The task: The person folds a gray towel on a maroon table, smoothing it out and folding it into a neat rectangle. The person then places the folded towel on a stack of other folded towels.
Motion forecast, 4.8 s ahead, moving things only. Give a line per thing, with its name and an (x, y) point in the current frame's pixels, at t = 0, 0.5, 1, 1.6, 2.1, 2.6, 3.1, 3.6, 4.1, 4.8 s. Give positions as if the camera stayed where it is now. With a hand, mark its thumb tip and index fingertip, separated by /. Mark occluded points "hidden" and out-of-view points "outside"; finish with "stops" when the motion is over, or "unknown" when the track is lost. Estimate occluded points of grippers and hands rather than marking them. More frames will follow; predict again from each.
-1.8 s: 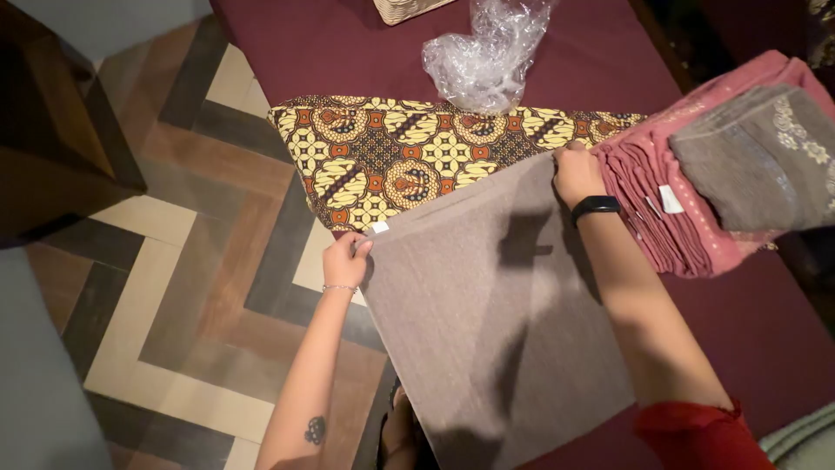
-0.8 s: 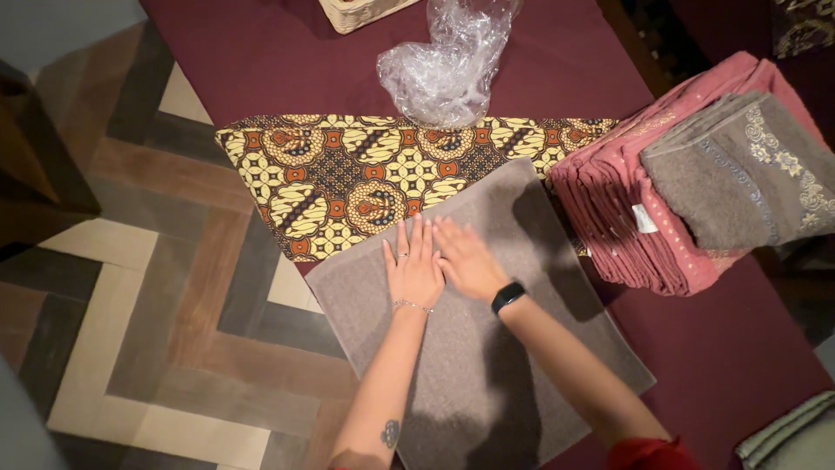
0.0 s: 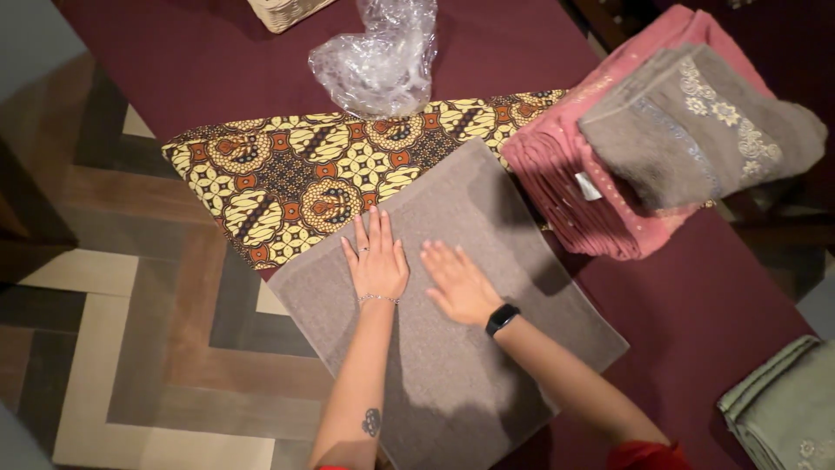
gray towel with geometric gold band: (441, 311) (441, 312) (435, 302) (439, 310) (443, 304) (434, 316) (419, 310) (410, 312) (418, 309) (415, 320)
left hand: (399, 243)/(382, 212) (400, 247)/(382, 216) (448, 333)/(430, 301) (483, 403)/(455, 373) (439, 419)/(409, 394) (357, 336)/(328, 317) (329, 270)/(301, 249) (333, 260)/(306, 236) (330, 260)/(304, 237) (331, 267)/(303, 244)
right hand: (431, 286)/(428, 247) (486, 253)/(490, 214) (534, 301)/(546, 267) (487, 354)/(484, 318) (434, 397)/(418, 367) (357, 332)/(343, 302) (336, 275)/(321, 246) (427, 195)/(428, 159) (402, 281)/(392, 246) (483, 270)/(489, 234)

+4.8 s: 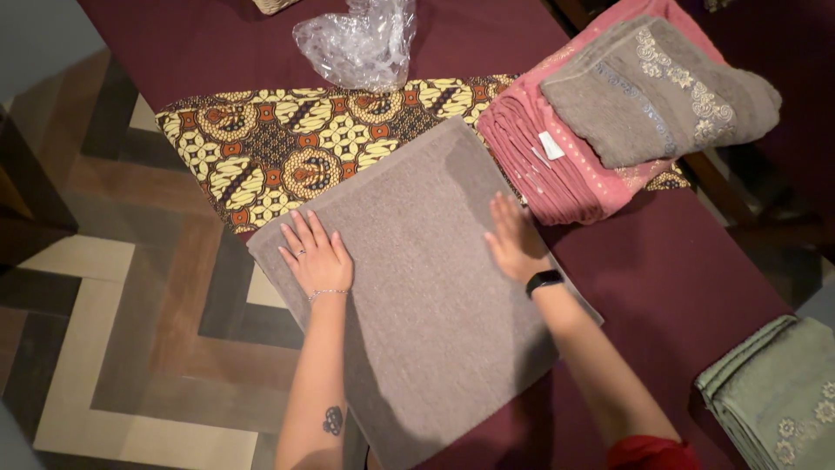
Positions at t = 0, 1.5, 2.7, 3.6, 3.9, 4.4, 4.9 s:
gray towel with geometric gold band: (420, 285) (422, 270) outside (543, 463) (560, 440) (554, 401) (566, 412)
left hand: (336, 234)/(308, 211) (343, 338)/(341, 320) outside (378, 420)/(381, 411) (435, 362)/(437, 355) (543, 281)/(542, 272) (538, 283)/(556, 264)
right hand: (485, 236)/(491, 200) (613, 367)/(599, 349) outside outside outside (654, 460)/(656, 452) (674, 459)/(679, 455)

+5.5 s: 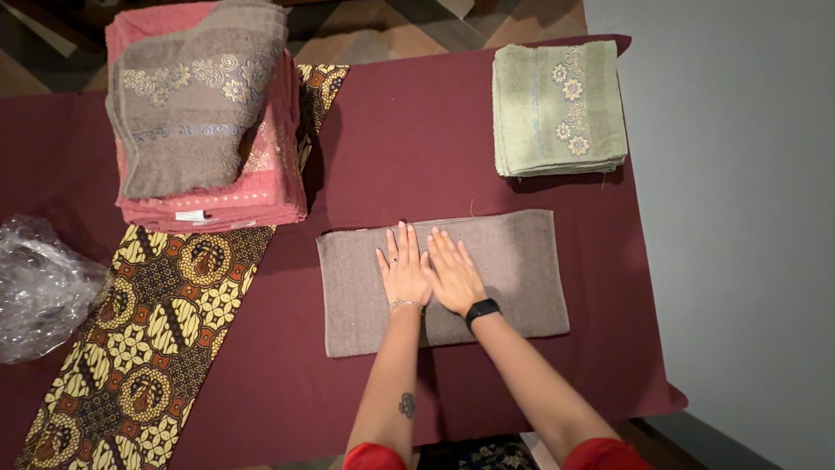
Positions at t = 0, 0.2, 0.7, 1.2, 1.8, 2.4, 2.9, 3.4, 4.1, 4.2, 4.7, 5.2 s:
left hand: (425, 254)/(408, 227) (426, 253)/(409, 227) (425, 253)/(408, 226) (421, 285)/(407, 256) (407, 275)/(392, 246) (428, 282)/(415, 253) (424, 284)/(414, 257) (446, 260)/(443, 231) (405, 265)/(387, 240) (440, 281)/(424, 254) (395, 292)/(381, 267) (371, 282)/(348, 259)
right hand: (427, 268)/(432, 236) (454, 260)/(461, 228) (508, 241)/(521, 209) (450, 274)/(464, 244) (450, 275)/(465, 245) (443, 279)/(453, 247) (499, 271)/(512, 239) (446, 262)/(450, 232) (495, 246)/(506, 215) (462, 269)/(469, 237) (475, 274)/(483, 244) (517, 259)/(530, 230)

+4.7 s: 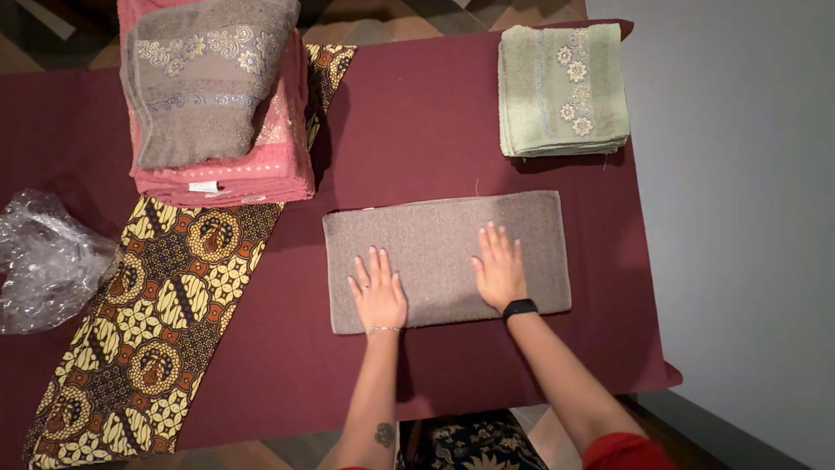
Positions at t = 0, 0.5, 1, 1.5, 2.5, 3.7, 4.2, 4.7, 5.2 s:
gray towel with geometric gold band: (447, 262) (447, 259) (445, 263) (443, 260) (418, 262) (375, 274) (372, 275) (377, 271) (378, 271)
left hand: (395, 276)/(381, 251) (371, 265)/(348, 242) (399, 239)/(388, 212) (438, 255)/(423, 221) (488, 317)/(478, 311) (367, 264)/(354, 231) (363, 264)/(338, 240) (391, 296)/(342, 282) (371, 298)/(336, 282)
right hand: (475, 259)/(484, 230) (517, 245)/(531, 216) (471, 245)/(478, 211) (520, 212)/(530, 186) (479, 192)/(475, 198) (381, 292)/(364, 264) (385, 236)/(367, 208) (360, 277)/(330, 258) (373, 280)/(343, 257)

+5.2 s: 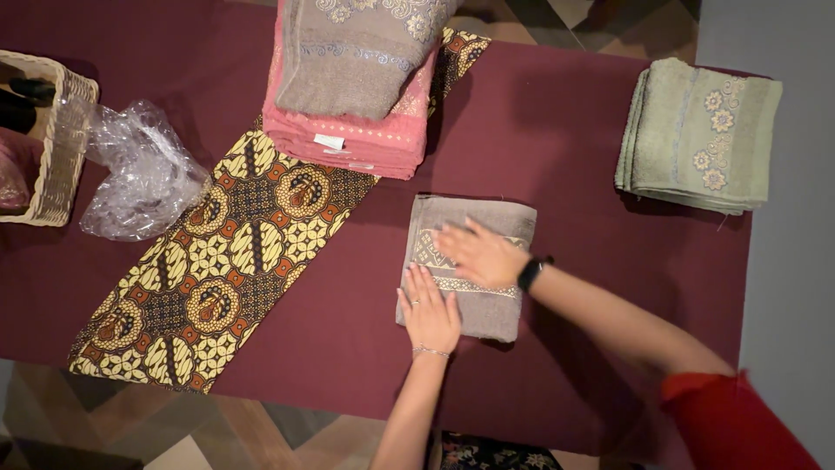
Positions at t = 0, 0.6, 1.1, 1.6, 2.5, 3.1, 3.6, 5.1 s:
gray towel with geometric gold band: (467, 268) (471, 268) (454, 267) (497, 199) (488, 242) (490, 240) (488, 241) (482, 243)
left hand: (453, 292)/(421, 267) (448, 292)/(418, 266) (425, 223)/(398, 213) (440, 194)/(441, 167) (490, 243)/(487, 207) (490, 238)/(475, 206) (491, 237)/(473, 206) (470, 222)/(458, 191)
right hand: (460, 275)/(436, 244) (472, 262)/(453, 230) (488, 232)/(507, 206) (562, 204)/(574, 178) (501, 261)/(493, 234) (520, 192)/(529, 160) (528, 197)/(534, 184) (493, 219)/(516, 189)

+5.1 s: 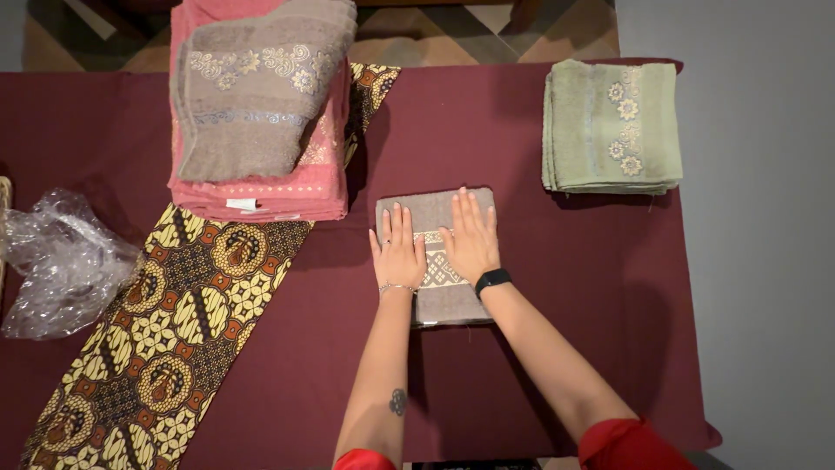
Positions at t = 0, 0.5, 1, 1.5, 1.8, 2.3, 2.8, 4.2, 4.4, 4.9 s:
gray towel with geometric gold band: (437, 256) (441, 253) (441, 251) (442, 253) (439, 253) (437, 251) (438, 247) (522, 255) (567, 195) (618, 87)
left hand: (422, 238)/(405, 210) (440, 251)/(425, 222) (429, 261)/(407, 235) (438, 273)/(421, 245) (422, 267)/(393, 247) (420, 250)/(392, 227) (403, 264)/(385, 252) (475, 253)/(462, 246) (513, 196)/(499, 186) (570, 84)/(558, 74)
right hand: (443, 231)/(459, 198) (446, 243)/(458, 211) (463, 250)/(477, 219) (452, 260)/(467, 229) (456, 258)/(472, 228) (455, 252)/(465, 223) (475, 242)/(480, 237) (567, 249)/(562, 230) (621, 193)/(618, 173) (666, 90)/(669, 77)

